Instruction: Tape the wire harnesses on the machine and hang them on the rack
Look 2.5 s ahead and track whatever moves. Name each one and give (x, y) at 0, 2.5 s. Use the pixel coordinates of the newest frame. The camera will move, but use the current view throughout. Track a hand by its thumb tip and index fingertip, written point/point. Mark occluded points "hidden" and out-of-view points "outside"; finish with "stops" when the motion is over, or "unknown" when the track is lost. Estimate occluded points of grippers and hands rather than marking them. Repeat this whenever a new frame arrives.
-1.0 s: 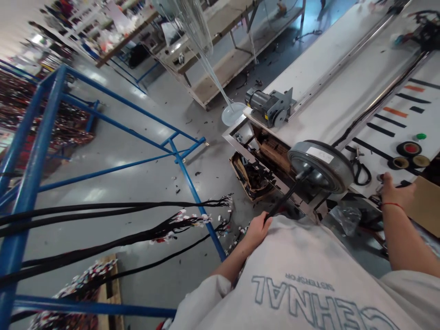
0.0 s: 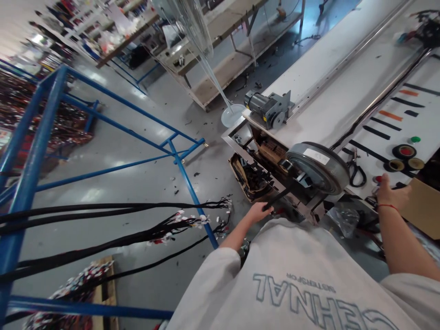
left hand: (274, 210)/(269, 214) (290, 200)/(288, 201)

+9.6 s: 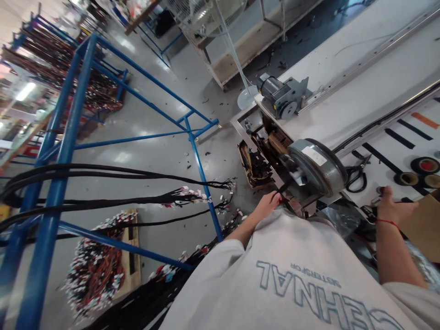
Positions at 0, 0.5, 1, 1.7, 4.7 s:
black taped wire harness: (340, 147) (350, 145) (362, 139) (348, 136) (285, 185)
left hand: (279, 194)/(279, 203) (286, 183)/(284, 194) (298, 175)/(292, 172) (289, 166)/(284, 167) (278, 192)/(279, 202)

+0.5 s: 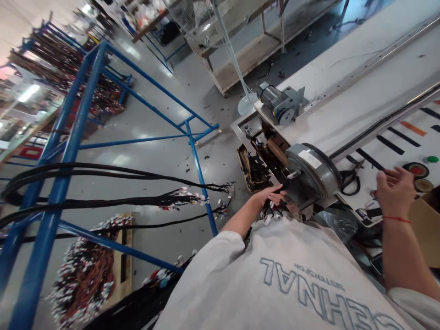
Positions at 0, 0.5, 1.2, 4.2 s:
black taped wire harness: (344, 149) (354, 145) (341, 142) (282, 187)
left hand: (283, 185)/(281, 196) (295, 178)/(289, 175) (286, 169)/(282, 170) (275, 194)/(277, 203)

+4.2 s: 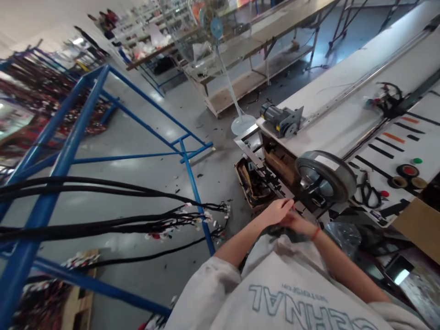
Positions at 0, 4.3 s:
left hand: (297, 199)/(298, 209) (235, 194)/(251, 202)

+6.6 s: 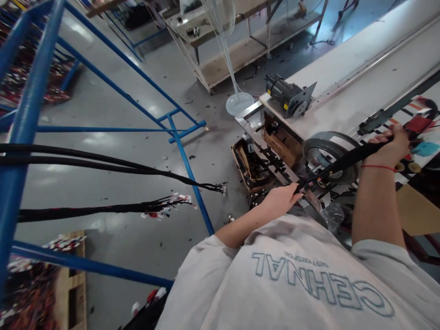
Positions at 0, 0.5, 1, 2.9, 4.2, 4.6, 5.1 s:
black wire harness with red connector: (323, 174) (323, 199) (338, 200) (271, 189) (316, 175) (311, 156) (311, 166)
left hand: (303, 196)/(302, 196) (305, 198)/(298, 207) (329, 215)/(324, 215) (261, 189)/(260, 204) (313, 184)/(312, 186) (313, 155)/(309, 163) (309, 166)/(307, 173)

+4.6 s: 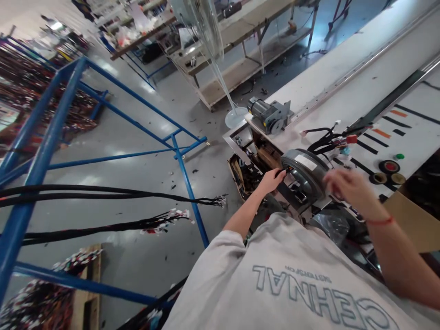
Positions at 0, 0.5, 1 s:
black wire harness with red connector: (285, 172) (287, 181) (280, 192)
left hand: (286, 172)/(284, 179) (283, 182)/(284, 188) (278, 190)/(278, 200)
right hand: (320, 176)/(322, 181) (293, 185)/(296, 191) (292, 183)/(294, 193)

